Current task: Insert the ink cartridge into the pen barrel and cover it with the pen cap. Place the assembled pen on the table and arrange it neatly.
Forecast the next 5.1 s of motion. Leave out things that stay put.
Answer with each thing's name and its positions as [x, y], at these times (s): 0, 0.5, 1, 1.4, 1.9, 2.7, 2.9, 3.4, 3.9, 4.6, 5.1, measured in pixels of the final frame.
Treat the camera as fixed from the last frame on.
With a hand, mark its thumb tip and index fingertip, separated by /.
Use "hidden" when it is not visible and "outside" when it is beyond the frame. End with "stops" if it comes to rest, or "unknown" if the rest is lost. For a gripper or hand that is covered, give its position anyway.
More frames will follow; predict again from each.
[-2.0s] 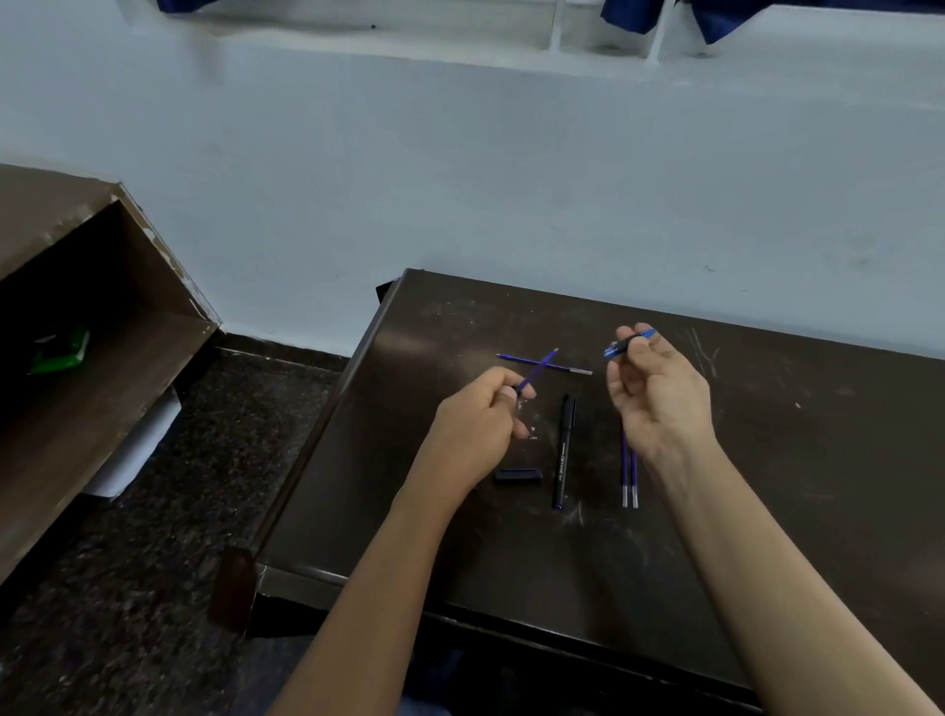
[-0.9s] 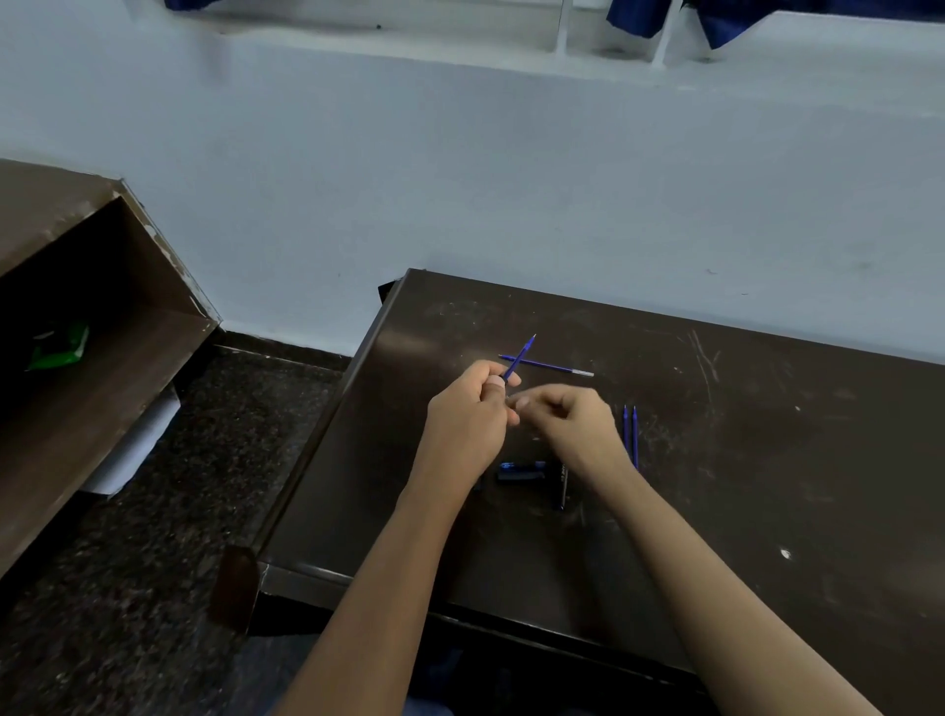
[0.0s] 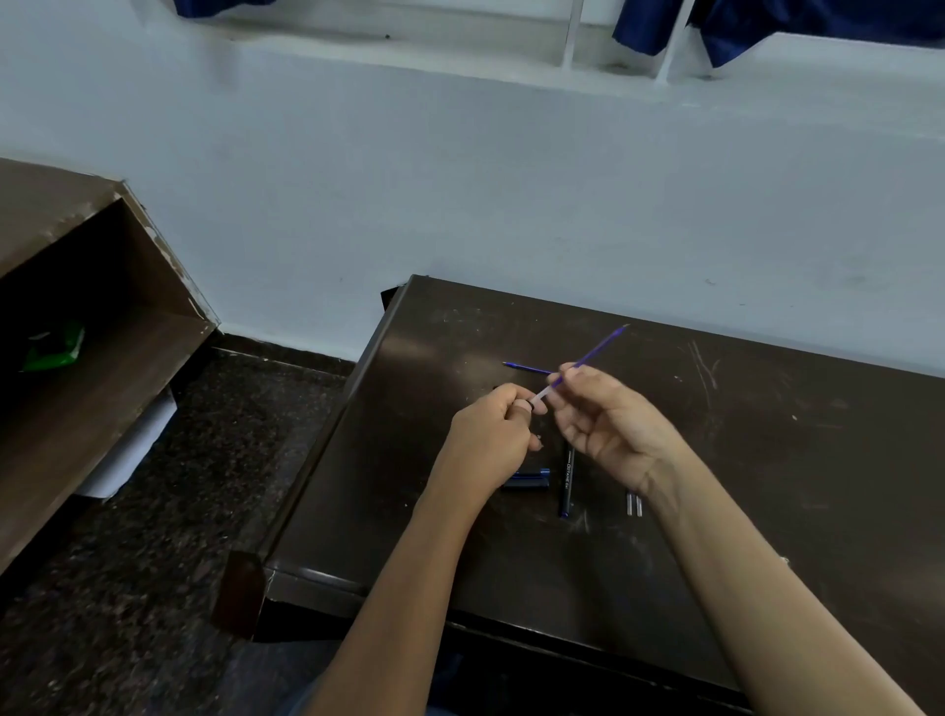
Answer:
black pen barrel: hidden [513, 407] hidden hidden hidden [516, 407] [522, 402] [510, 400] [521, 404] [516, 391] [513, 378]
blue ink cartridge: [577, 365] [545, 376] [543, 375] [541, 369] [543, 367] [552, 374] stops
blue ink cartridge: [629, 502] [629, 502] [629, 502] [629, 502] [629, 502] [629, 502] [629, 502] [642, 465] [648, 375] [553, 370] [540, 357]
blue ink cartridge: [639, 503] [639, 503] [639, 503] [639, 503] [639, 503] [639, 503] [639, 503] [643, 464] [661, 465] stops
left hand: [521, 396]/[545, 401] [519, 397]/[548, 403] [521, 396]/[547, 405] [521, 399]/[547, 405] [520, 399]/[545, 402] [520, 400]/[534, 401] [523, 396]/[540, 402] [494, 396]/[519, 404] [509, 403]/[538, 415] [505, 385]/[527, 386] [499, 371]/[531, 378]
right hand: [562, 374]/[564, 369] [565, 380]/[552, 375] [563, 378]/[565, 357] [567, 366]/[554, 361] [572, 364]/[556, 361] [637, 410]/[633, 400] [639, 443]/[658, 455] [624, 460]/[651, 465] [626, 372]/[615, 391] [535, 399]/[520, 389] [529, 469]/[519, 449]

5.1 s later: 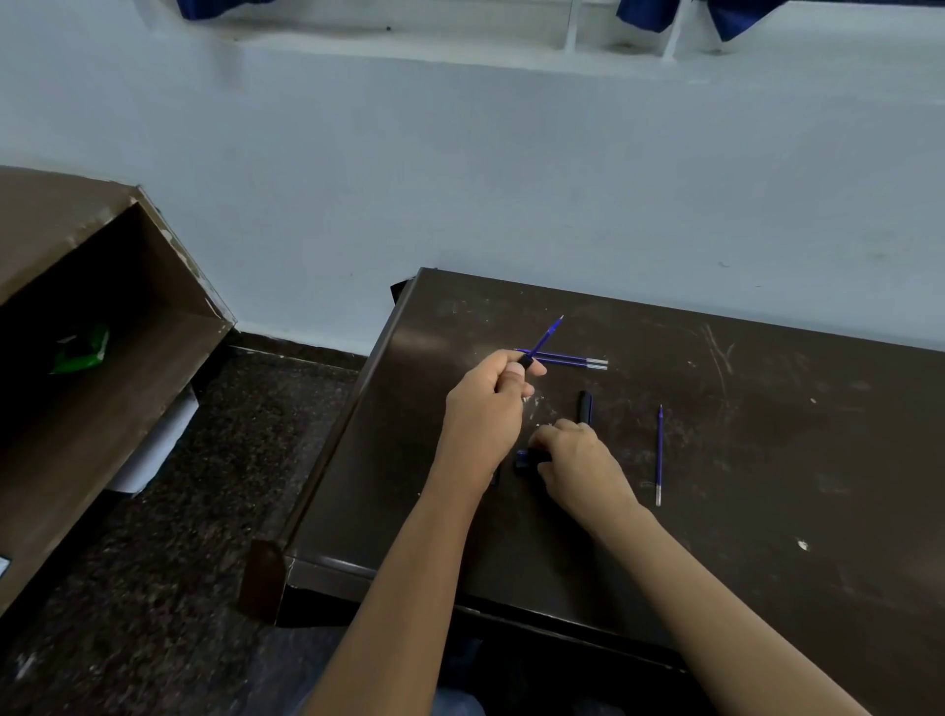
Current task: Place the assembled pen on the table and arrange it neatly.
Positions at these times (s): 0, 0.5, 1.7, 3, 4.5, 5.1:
black pen barrel: [521, 366] [524, 377] [538, 388] [594, 392] stops
blue-tipped pen grip section: [530, 455] [570, 371] [573, 352] [634, 370] [620, 365] [625, 371]
blue ink cartridge: [660, 455] [660, 455] [660, 455] [775, 531] [663, 465] [675, 493]
left hand: [507, 360]/[539, 365] [515, 372]/[536, 370] [535, 382]/[538, 391] [579, 388]/[605, 367] [573, 382]/[584, 373] [583, 378]/[593, 399]
right hand: [540, 457]/[530, 437] [557, 384]/[556, 384] [560, 354]/[557, 358] [741, 474]/[762, 464] [650, 415]/[646, 414] [605, 364]/[597, 362]

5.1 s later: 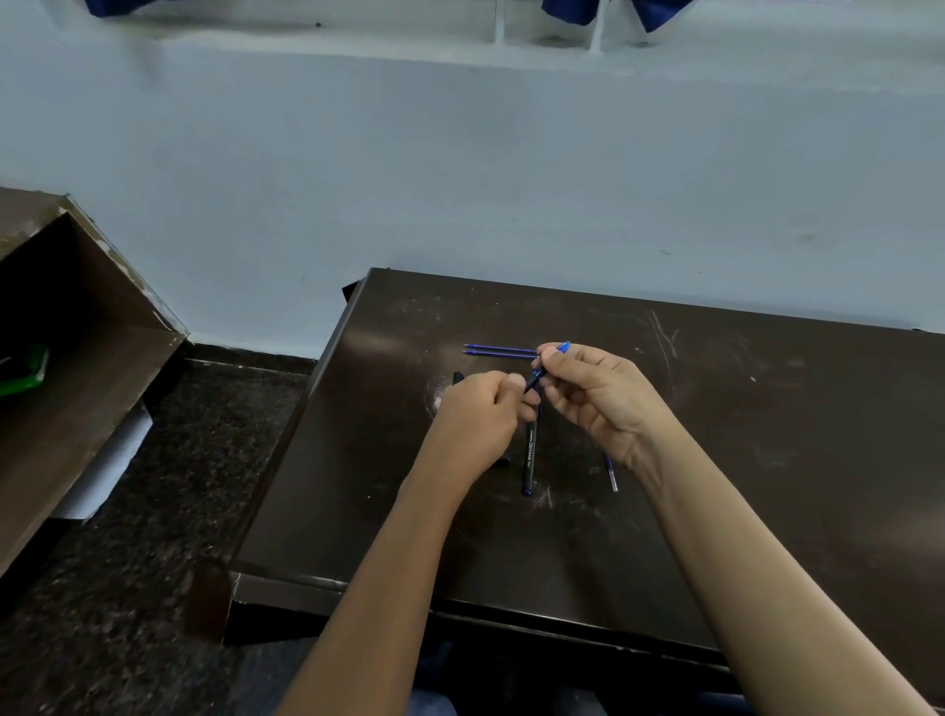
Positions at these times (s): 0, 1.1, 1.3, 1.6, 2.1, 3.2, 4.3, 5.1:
black pen barrel: [529, 385] [485, 387] [474, 390] [468, 394] [473, 385] [408, 380] [439, 402] [467, 442]
blue-tipped pen grip section: [554, 359] [530, 359] [531, 359] [529, 358] [527, 354] [485, 358] hidden hidden
black pen cap: [503, 459] [503, 459] [503, 459] [503, 459] [503, 459] [489, 422] [513, 390] [498, 399]
left hand: [519, 369]/[533, 389] [495, 364]/[510, 393] [513, 374]/[498, 384] [512, 378]/[500, 388] [506, 376]/[517, 396] [458, 382]/[472, 388] [484, 399]/[487, 402] [483, 434]/[474, 401]
right hand: [541, 354]/[533, 352] [513, 353]/[512, 363] [513, 354]/[512, 363] [512, 355]/[511, 364] [511, 352]/[506, 363] [495, 430]/[486, 417] [522, 392]/[498, 385] [501, 424]/[506, 420]

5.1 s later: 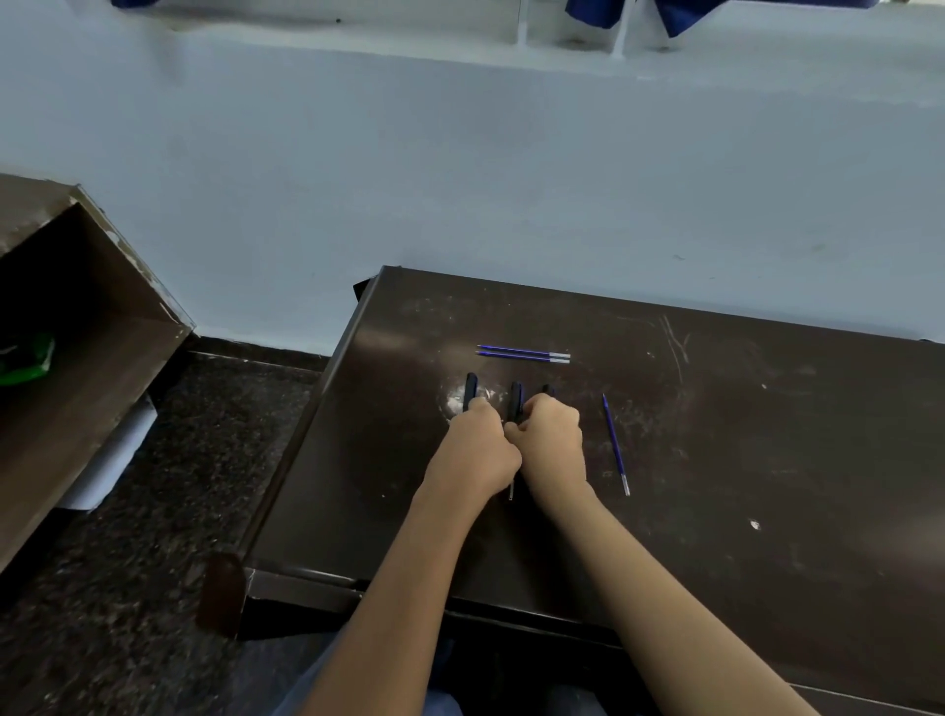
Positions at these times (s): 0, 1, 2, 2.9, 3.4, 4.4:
black pen barrel: [512, 450] [530, 404] [516, 457] stops
black pen cap: [515, 402] [533, 392] [533, 398] hidden hidden hidden
black pen barrel: [467, 409] hidden [468, 413] [489, 386] [498, 393] [473, 387]
black pen cap: [471, 388] [471, 388] [469, 390] [504, 368] [520, 377] [528, 409]
left hand: [502, 437]/[491, 403] [487, 429]/[484, 399] [471, 423]/[457, 399] [490, 380]/[500, 402] [500, 387]/[502, 416] [471, 376]/[475, 382]
right hand: [515, 426]/[520, 423] [528, 430]/[523, 420] [464, 448]/[456, 443] [515, 358]/[504, 379] [503, 364]/[499, 387] [522, 413]/[525, 405]

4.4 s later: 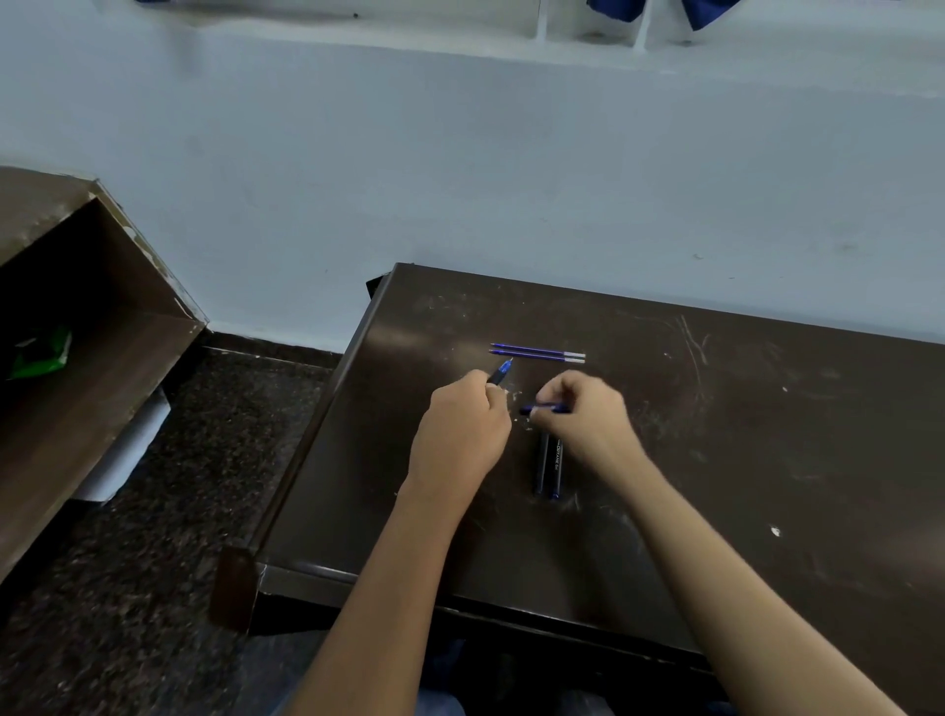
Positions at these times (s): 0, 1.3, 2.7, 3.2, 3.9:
black pen barrel: [490, 385] [511, 390] [508, 392] stops
black pen cap: [545, 409] [512, 469] stops
blue-tipped pen grip section: [501, 372] [525, 371] [521, 367] stops
left hand: [488, 374]/[490, 380] [503, 382]/[505, 411] [501, 369]/[513, 405] [495, 368]/[507, 396] [490, 371]/[500, 395]
right hand: [538, 413]/[541, 404] [504, 367]/[510, 387] [521, 362]/[503, 351] [517, 359]/[499, 358] [514, 368]/[498, 358]

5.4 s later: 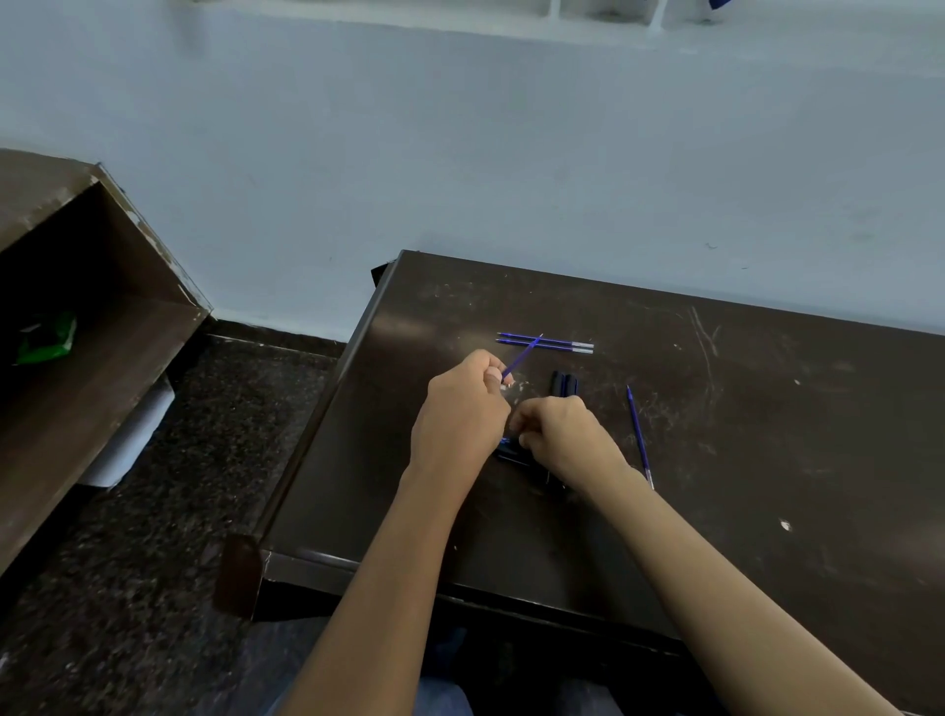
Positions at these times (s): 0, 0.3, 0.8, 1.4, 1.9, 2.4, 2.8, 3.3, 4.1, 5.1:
blue ink cartridge: [639, 434] [639, 434] [639, 434] [639, 434] [639, 434] [639, 434] [639, 434] [639, 434] [639, 434] [659, 415]
black pen barrel: [501, 379] [500, 376] [505, 384] hidden hidden hidden hidden hidden hidden [524, 367]
blue ink cartridge: [520, 359] [519, 351] [545, 332] [526, 350] [523, 354] [525, 352] [527, 347] [523, 343] [522, 342] [551, 347]
left hand: [485, 361]/[500, 372] [491, 363]/[501, 368] [502, 373]/[518, 383] [492, 370]/[512, 384] [491, 372]/[507, 381] [490, 370]/[509, 383] [493, 372]/[511, 384] [494, 373]/[511, 385] [493, 371]/[510, 384] [510, 359]/[530, 373]
right hand: [523, 437]/[508, 436] [511, 369]/[494, 362] [527, 355]/[523, 349] [562, 358]/[548, 355] [539, 359]/[538, 339] [551, 346]/[547, 348] [547, 350]/[545, 332] [546, 340]/[540, 333] [548, 337]/[538, 334] [635, 400]/[654, 397]

